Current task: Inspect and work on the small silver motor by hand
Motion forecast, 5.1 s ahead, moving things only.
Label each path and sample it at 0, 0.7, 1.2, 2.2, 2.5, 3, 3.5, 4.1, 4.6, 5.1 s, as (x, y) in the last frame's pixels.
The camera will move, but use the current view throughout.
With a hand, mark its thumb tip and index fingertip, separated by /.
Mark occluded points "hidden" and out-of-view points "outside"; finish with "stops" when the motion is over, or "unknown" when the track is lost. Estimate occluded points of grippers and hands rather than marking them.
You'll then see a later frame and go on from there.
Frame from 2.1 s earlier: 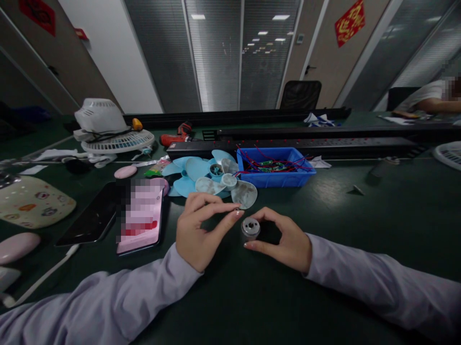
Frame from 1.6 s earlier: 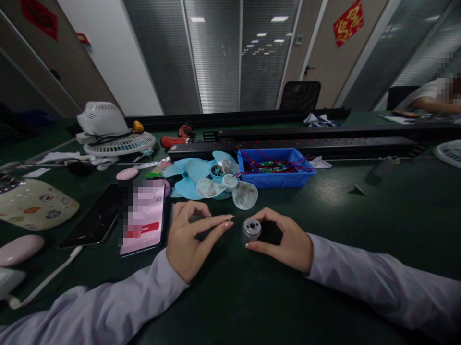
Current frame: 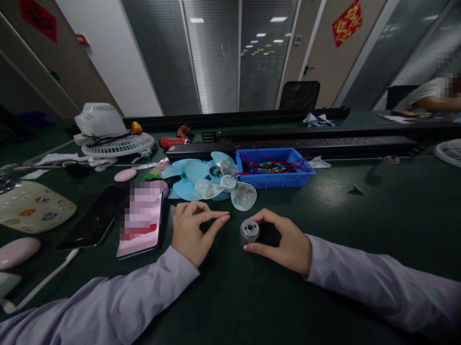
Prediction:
left hand: (225, 217)/(227, 212) (247, 223)/(253, 218) (248, 225)/(252, 223) (240, 224)/(246, 219) (245, 224)/(252, 218) (239, 222)/(244, 221) (248, 227)/(252, 221) (218, 239)/(223, 232) (245, 224)/(252, 218) (236, 220)/(246, 220)

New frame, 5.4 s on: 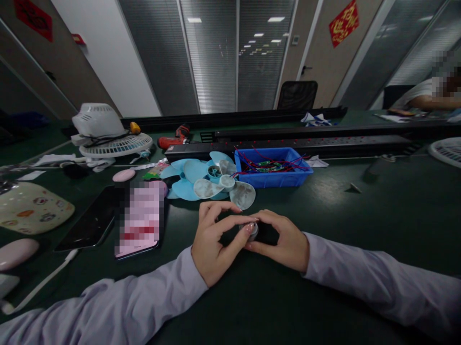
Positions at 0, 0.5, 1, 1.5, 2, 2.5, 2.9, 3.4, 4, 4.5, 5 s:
left hand: (246, 226)/(255, 219) (218, 242)/(224, 235) (241, 224)/(247, 217) (245, 225)/(252, 220) (244, 223)/(250, 220) (214, 240)/(221, 233) (241, 223)/(247, 218) (242, 217)/(248, 212) (239, 217)/(245, 215) (217, 246)/(222, 235) (239, 216)/(245, 213)
right hand: (245, 246)/(244, 228) (245, 248)/(242, 225) (244, 247)/(243, 225) (249, 248)/(240, 221) (246, 252)/(241, 225) (247, 253)/(241, 226) (244, 251)/(243, 226) (241, 246)/(241, 222) stops

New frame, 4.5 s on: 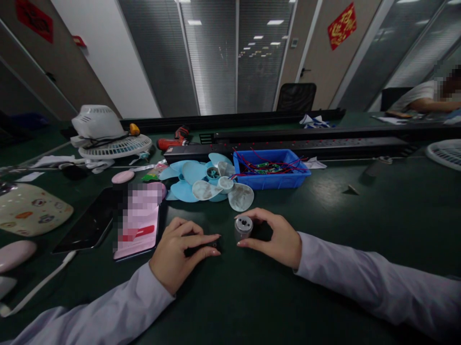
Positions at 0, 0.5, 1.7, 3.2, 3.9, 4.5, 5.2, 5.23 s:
left hand: (215, 248)/(220, 236) (237, 217)/(243, 215) (240, 215)/(244, 212) (217, 244)/(220, 236) (239, 220)/(242, 215) (242, 222)/(249, 216) (218, 243)/(223, 234) (219, 243)/(223, 234)

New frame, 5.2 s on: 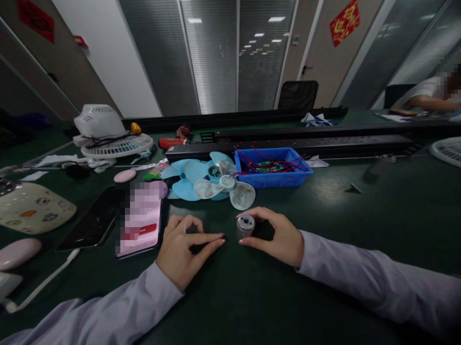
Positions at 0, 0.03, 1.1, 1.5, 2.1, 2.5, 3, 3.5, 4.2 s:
left hand: (220, 241)/(225, 233) (221, 242)/(225, 233) (243, 220)/(251, 212) (227, 217)/(232, 210) (226, 219)/(231, 212) (243, 219)/(248, 212) (240, 220)/(250, 212) (240, 219)/(249, 212) (220, 229)/(227, 220)

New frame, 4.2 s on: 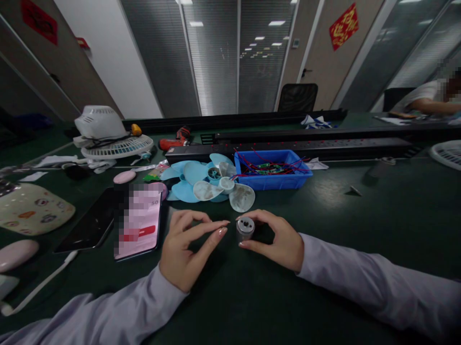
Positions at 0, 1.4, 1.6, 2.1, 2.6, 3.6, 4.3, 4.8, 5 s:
left hand: (220, 231)/(227, 222) (239, 222)/(254, 211) (244, 225)/(256, 212) (222, 221)/(230, 213) (216, 237)/(219, 227) (245, 221)/(251, 216) (228, 228)/(233, 221) (227, 231)/(234, 221) (239, 222)/(246, 213)

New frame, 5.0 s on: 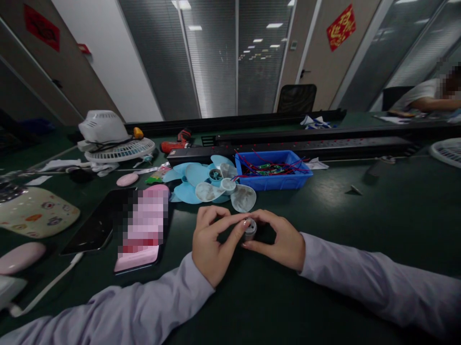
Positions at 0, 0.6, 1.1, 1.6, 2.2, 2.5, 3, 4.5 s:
left hand: (241, 222)/(247, 214) (245, 224)/(251, 218) (245, 222)/(252, 217) (246, 225)/(249, 220) (228, 236)/(235, 227) (243, 223)/(251, 214) (245, 223)/(253, 216) (241, 220)/(247, 214)

